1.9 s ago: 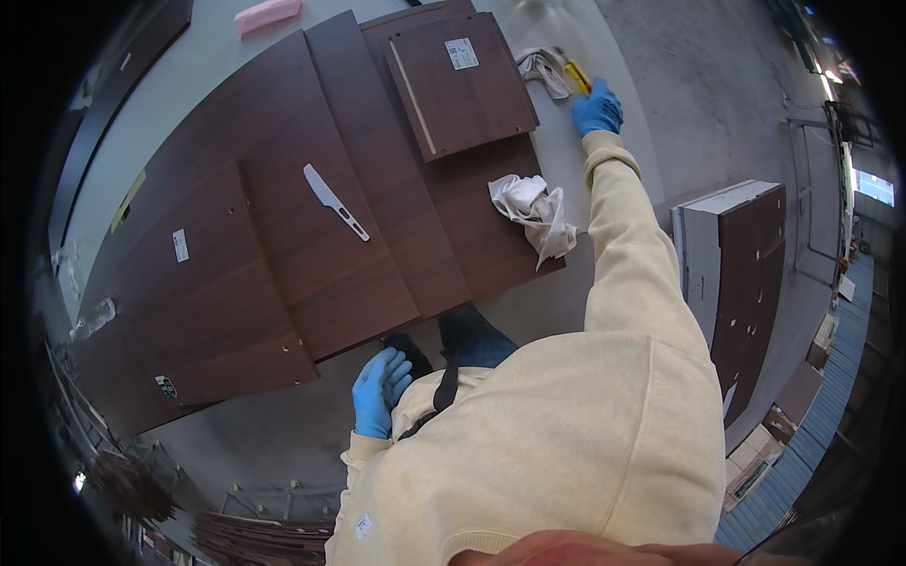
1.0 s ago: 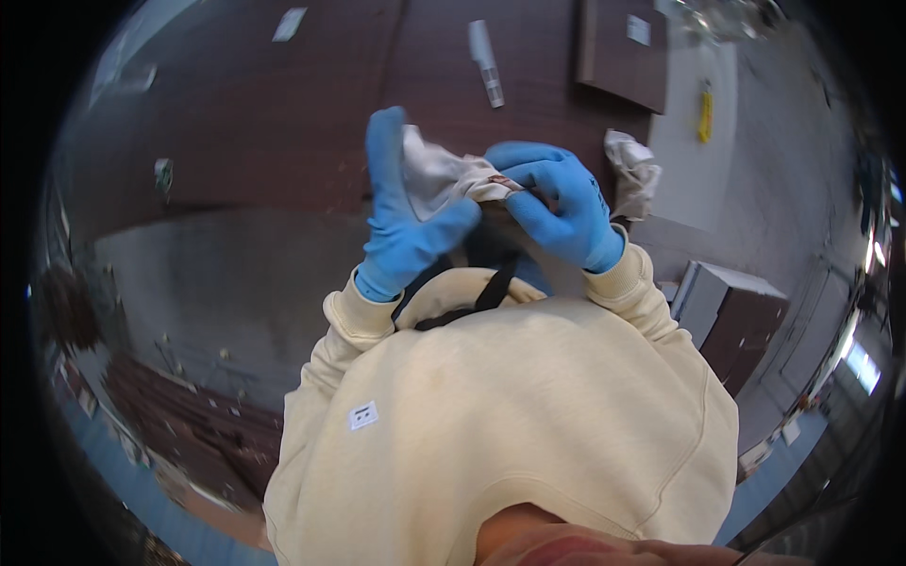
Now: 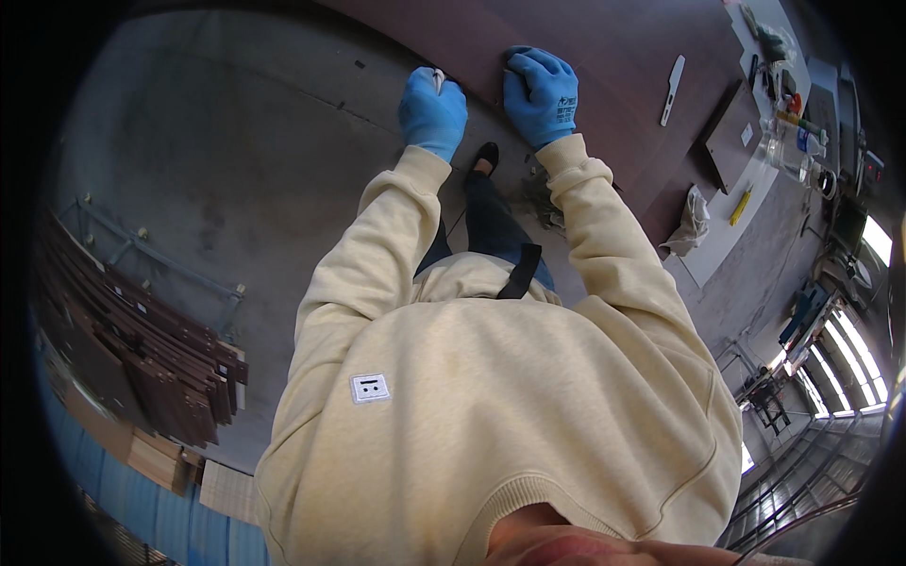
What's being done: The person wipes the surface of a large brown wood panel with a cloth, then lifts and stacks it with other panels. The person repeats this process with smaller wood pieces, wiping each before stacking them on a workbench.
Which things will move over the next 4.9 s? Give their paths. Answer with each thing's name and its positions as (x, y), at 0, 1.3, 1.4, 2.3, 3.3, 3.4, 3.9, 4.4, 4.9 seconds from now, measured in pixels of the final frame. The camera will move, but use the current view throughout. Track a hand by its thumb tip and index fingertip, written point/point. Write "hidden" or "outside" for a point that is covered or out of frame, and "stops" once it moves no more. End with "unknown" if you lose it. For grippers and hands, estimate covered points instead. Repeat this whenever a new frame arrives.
small stained white cloth: (437, 81) (457, 94) (457, 95) (487, 150) (495, 110) stops
left hand: (451, 81)/(441, 81) (469, 100)/(463, 107) (471, 100)/(465, 105) (482, 159)/(483, 142) (512, 126)/(522, 142) (514, 132)/(524, 146) (518, 127)/(525, 150) (517, 125)/(530, 147) (516, 117)/(532, 139)
right hand: (510, 70)/(511, 62) (505, 73)/(504, 67) (503, 75)/(502, 69) (543, 144)/(514, 133) (499, 87)/(502, 94) (498, 89)/(501, 96) (492, 89)/(501, 88) (495, 94)/(499, 87) (486, 80)/(493, 86)

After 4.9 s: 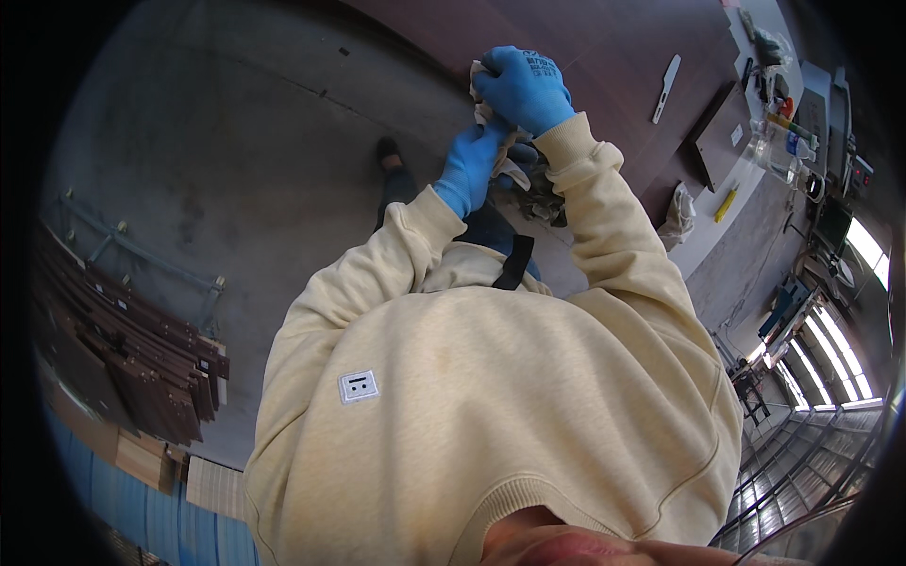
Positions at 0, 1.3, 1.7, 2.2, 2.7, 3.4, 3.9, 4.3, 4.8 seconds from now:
small stained white cloth: (483, 99) (486, 112) (486, 110) (489, 139) (412, 147) (422, 36) (440, 48) stops
left hand: (507, 110)/(521, 133) (509, 121)/(523, 141) (512, 124)/(523, 146) (487, 165)/(495, 168) (414, 151)/(407, 143) (431, 46)/(410, 42) (439, 64)/(423, 47) (439, 63)/(425, 48) (443, 62)/(420, 56)
right hand: (477, 71)/(483, 77) (487, 83)/(494, 76) (480, 81)/(488, 71) (499, 119)/(502, 114) (427, 168)/(428, 168) (516, 65)/(515, 58) (509, 57)/(510, 50) (512, 58)/(508, 54) (504, 61)/(502, 54)

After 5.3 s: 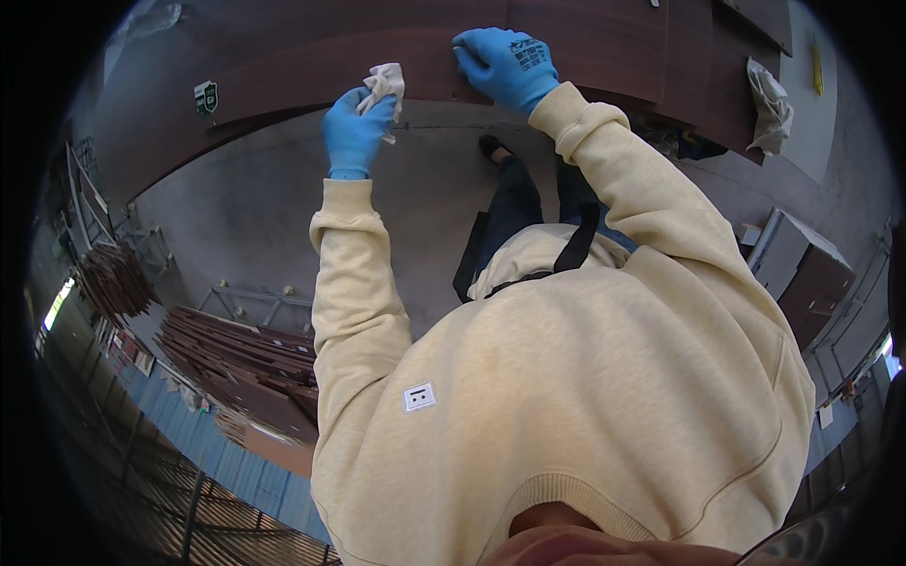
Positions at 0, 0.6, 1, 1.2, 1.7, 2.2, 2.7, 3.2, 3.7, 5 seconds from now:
small stained white cloth: (384, 88) (367, 90) (435, 163) (450, 136) (667, 102) outside outside stops
brown wood panel with green sticker: (382, 25) (382, 25) (382, 25) (382, 25) (382, 25) (382, 25) (382, 25) outside (319, 10) outside
left hand: (390, 92)/(382, 100) (381, 90)/(379, 93) (442, 159)/(438, 157) (467, 142)/(457, 135) (680, 171)/(658, 83) (559, 127)/(541, 89) (342, 131)/(364, 120) (310, 106)/(353, 100) (311, 96)/(351, 95) (281, 65)/(337, 19)
right hand: (459, 49)/(458, 42) (460, 50)/(460, 42) (459, 51)/(462, 42) (478, 93)/(477, 70) (672, 87)/(650, 67) outside outside outside outside unknown

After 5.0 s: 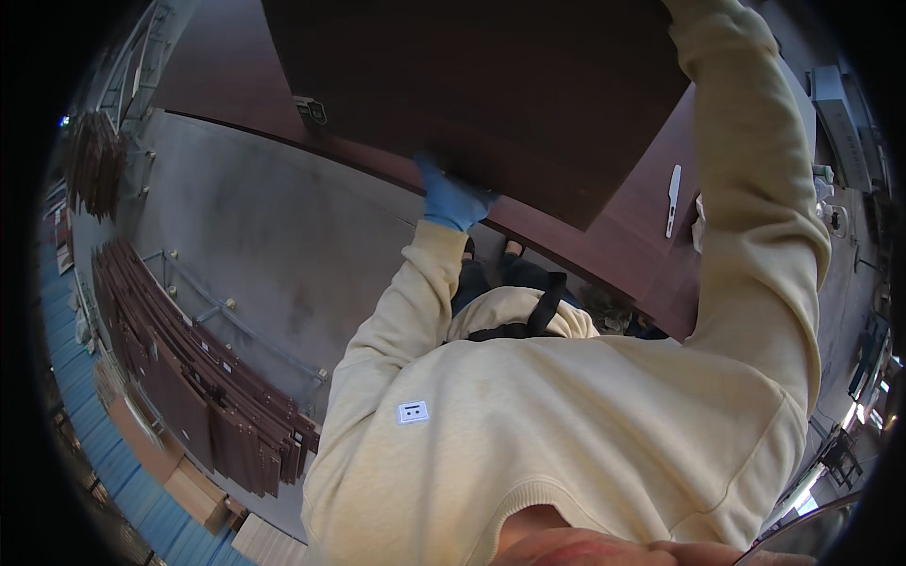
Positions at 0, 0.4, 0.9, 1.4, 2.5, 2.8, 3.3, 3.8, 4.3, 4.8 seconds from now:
brown wood panel with green sticker: (474, 78) (354, 127) (404, 315) (642, 445) outside outside outside outside outside (548, 564)
left hand: (420, 147)/(468, 138) (389, 136)/(443, 103) (414, 176)/(472, 168) (625, 331)/(650, 336) (605, 555)/(596, 551) outside outside outside outside/(559, 564) (561, 562)/(559, 558)
right hand: outside (484, 329)/(558, 291) (444, 546)/(437, 565) outside outside outside outside outside outside outside

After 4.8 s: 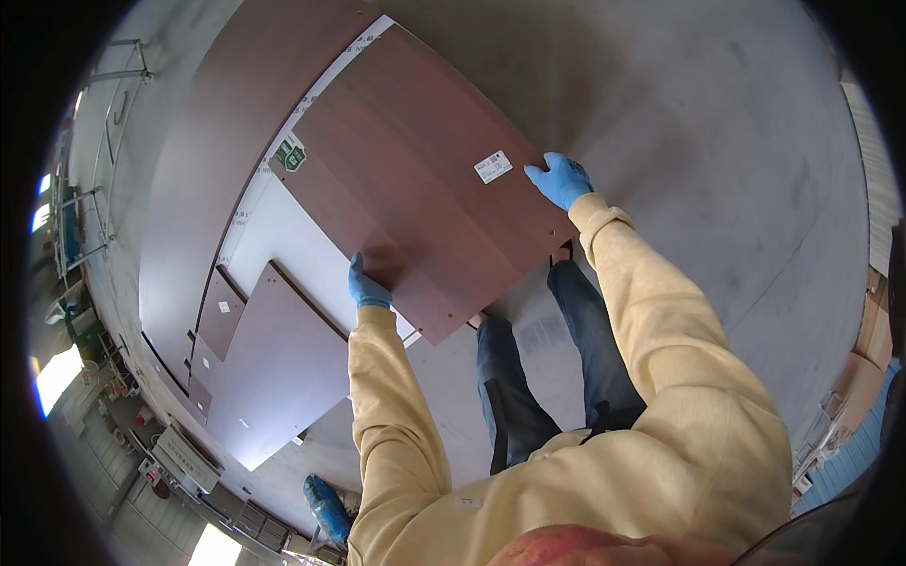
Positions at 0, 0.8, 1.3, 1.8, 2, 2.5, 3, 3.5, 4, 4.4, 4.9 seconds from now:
brown wood panel with green sticker: (415, 177) (412, 176) (419, 184) (420, 198) (425, 207) (440, 240) (415, 251) (408, 257) (410, 254) (414, 254) (434, 225)
left hand: (356, 251)/(369, 243) (355, 243)/(368, 238) (357, 246)/(367, 241) (382, 270)/(390, 267) (425, 292)/(434, 285) (509, 310)/(510, 301) (496, 306)/(504, 296) (489, 294)/(498, 285) (485, 302)/(496, 294) (481, 311)/(493, 302) (457, 323)/(466, 310)
right hand: (529, 166)/(544, 165) (517, 153)/(533, 151) (522, 161)/(538, 160) (537, 133)/(552, 148) (518, 90)/(546, 104) (432, 104)/(466, 101) (391, 132)/(416, 123) (381, 144)/(395, 130) (376, 149)/(389, 135) (379, 151)/(408, 142) (506, 118)/(535, 133)

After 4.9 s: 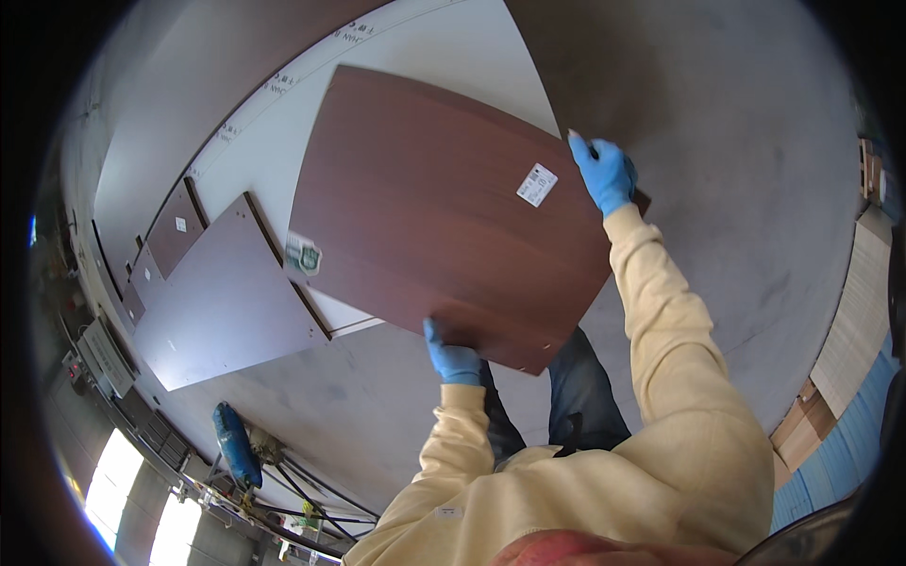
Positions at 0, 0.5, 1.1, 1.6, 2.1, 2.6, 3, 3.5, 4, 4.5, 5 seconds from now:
brown wood panel with green sticker: (446, 212) (443, 147) (444, 141) (449, 153) (448, 166) (452, 171) (455, 182) (459, 186) (453, 176) (462, 185) (496, 214)
left hand: (433, 318)/(444, 305) (367, 214)/(374, 217) (360, 192)/(364, 196) (355, 193)/(360, 198) (356, 215)/(356, 218) (402, 272)/(378, 260) (415, 280)/(389, 266) (415, 285)/(390, 271) (437, 299)/(392, 277) (419, 303)/(393, 288) (419, 298)/(392, 290)
right hand: (570, 137)/(587, 162) (592, 167)/(588, 182) (579, 160)/(577, 177) (577, 164)/(577, 183) (573, 168)/(581, 184) (584, 205)/(589, 198) (582, 210)/(588, 203) (579, 225)/(586, 215) (579, 234)/(583, 221) (582, 254)/(587, 229) (589, 257)/(590, 236)

